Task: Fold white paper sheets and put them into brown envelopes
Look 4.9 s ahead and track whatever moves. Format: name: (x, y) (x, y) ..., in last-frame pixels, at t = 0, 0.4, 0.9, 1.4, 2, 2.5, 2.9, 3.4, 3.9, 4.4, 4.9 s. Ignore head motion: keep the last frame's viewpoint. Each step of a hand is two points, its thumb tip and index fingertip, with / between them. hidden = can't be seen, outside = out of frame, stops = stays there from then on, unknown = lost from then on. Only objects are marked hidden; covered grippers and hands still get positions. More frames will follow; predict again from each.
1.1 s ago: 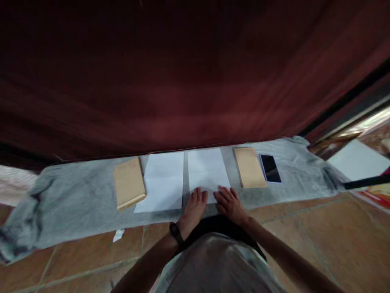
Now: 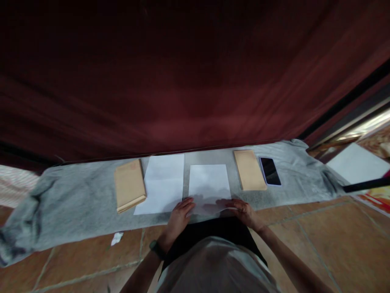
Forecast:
white paper sheet: (210, 188) (209, 184) (209, 181) (208, 178) (208, 179) (208, 179) (208, 178) (208, 178) (208, 179) (209, 178) (212, 176)
left hand: (187, 214)/(197, 206) (192, 199)/(193, 198) (192, 187)/(191, 192) (191, 183)/(190, 187) (191, 180)/(189, 182) (191, 180)/(188, 182) (212, 185)/(209, 174) (202, 186)/(200, 175) (204, 185)/(200, 174) (203, 185)/(198, 174) (199, 177)/(202, 174)
right hand: (230, 211)/(224, 206) (231, 197)/(228, 198) (228, 187)/(227, 188) (227, 183)/(228, 180) (226, 179)/(228, 173) (213, 186)/(215, 174) (214, 186)/(215, 174) (204, 181)/(204, 172) (224, 176)/(228, 168) (224, 178)/(223, 180) (208, 189)/(204, 181)

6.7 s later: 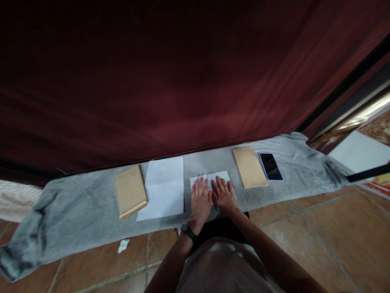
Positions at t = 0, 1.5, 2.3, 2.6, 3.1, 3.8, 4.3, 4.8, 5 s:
white paper sheet: (211, 187) (212, 189) (212, 189) (212, 189) (212, 189) (210, 189) (200, 175) (214, 170) (216, 178)
left hand: (207, 193)/(205, 181) (212, 193)/(209, 182) (207, 198)/(204, 186) (208, 198)/(203, 186) (207, 197)/(201, 186) (198, 189)/(198, 192) (196, 186)/(192, 183) (200, 188)/(196, 185) (201, 191)/(195, 184)
right hand: (214, 193)/(213, 182) (218, 185)/(220, 174) (212, 192)/(211, 181) (221, 189)/(223, 178) (220, 184)/(222, 174) (221, 184)/(222, 174) (219, 191)/(221, 175) (227, 179)/(225, 176) (227, 184)/(226, 183)

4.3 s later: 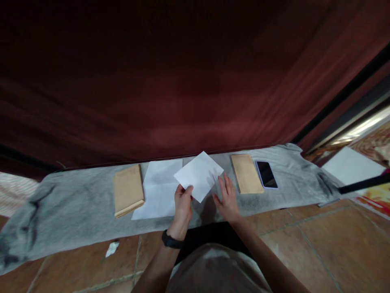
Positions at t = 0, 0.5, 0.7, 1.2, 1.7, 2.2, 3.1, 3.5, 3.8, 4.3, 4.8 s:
white paper sheet: (199, 176) (213, 173) (214, 181) (209, 190) (209, 190) (210, 189) (209, 191) (210, 191) (210, 191) (210, 189) (207, 182)
left hand: (194, 186)/(190, 183) (198, 189)/(194, 186) (199, 193)/(193, 186) (192, 199)/(189, 188) (197, 197)/(196, 186) (207, 192)/(204, 182) (203, 192)/(200, 181) (209, 200)/(207, 188) (210, 203)/(208, 191) (212, 204)/(208, 191) (189, 204)/(182, 193)
right hand: (217, 193)/(219, 178) (225, 181)/(222, 179) (224, 187)/(223, 186) (218, 198)/(214, 195) (209, 195)/(207, 185) (215, 193)/(212, 183) (214, 186)/(214, 177) (214, 186)/(215, 176) (221, 189)/(222, 178) (224, 190)/(226, 192) (224, 194)/(219, 194)

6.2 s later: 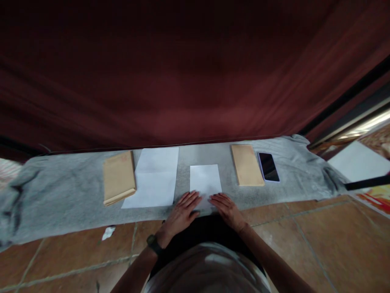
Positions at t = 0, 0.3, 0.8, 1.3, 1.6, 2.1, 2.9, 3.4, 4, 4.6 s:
left hand: (198, 213)/(203, 198) (190, 211)/(200, 205) (192, 199)/(194, 198) (192, 183)/(192, 186) (192, 179)/(191, 182) (192, 178)/(190, 181) stops
right hand: (217, 208)/(208, 202) (223, 211)/(215, 204) (223, 198)/(221, 200) (220, 182)/(220, 182) (219, 178)/(220, 181) (220, 176)/(221, 179) (209, 184)/(211, 173) stops

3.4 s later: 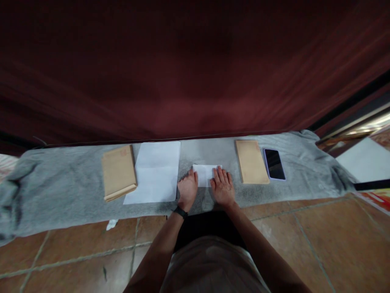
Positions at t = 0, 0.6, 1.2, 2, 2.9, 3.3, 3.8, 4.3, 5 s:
left hand: (196, 174)/(192, 174) (194, 179)/(196, 175) (195, 176)/(194, 174) (207, 184)/(205, 171) (208, 184)/(206, 170) (206, 182)/(200, 168) (201, 192)/(201, 178) (206, 189)/(208, 177) (199, 186)/(196, 173)
right hand: (213, 181)/(215, 170) (213, 182)/(215, 170) (213, 181)/(215, 170) (218, 181)/(220, 169) (218, 172)/(217, 164) (218, 165)/(215, 165) (219, 194)/(213, 193) (211, 188)/(209, 177) (215, 187)/(219, 174)

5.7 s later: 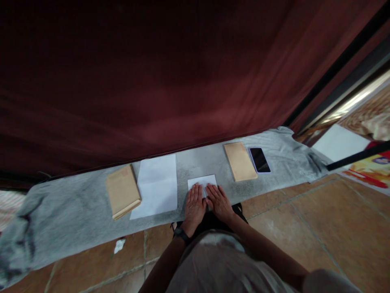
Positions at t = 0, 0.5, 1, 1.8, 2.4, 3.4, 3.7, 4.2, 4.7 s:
white paper sheet: (203, 186) (203, 187) (204, 188) (205, 189) (205, 190) (207, 192) (206, 187) (208, 175) (206, 185)
left hand: (203, 200)/(202, 187) (204, 206)/(203, 192) (205, 206)/(202, 192) (208, 200)/(206, 187) (204, 197)/(199, 185) (201, 197)/(195, 185) (191, 194)/(184, 184) (196, 187)/(199, 181) (193, 194)/(185, 182)
right hand: (208, 200)/(206, 188) (215, 193)/(212, 185) (213, 178)/(209, 177) (218, 200)/(212, 198) (214, 192)/(212, 181) (219, 189)/(215, 186) (218, 186)/(219, 186) (221, 181)/(222, 181) unknown

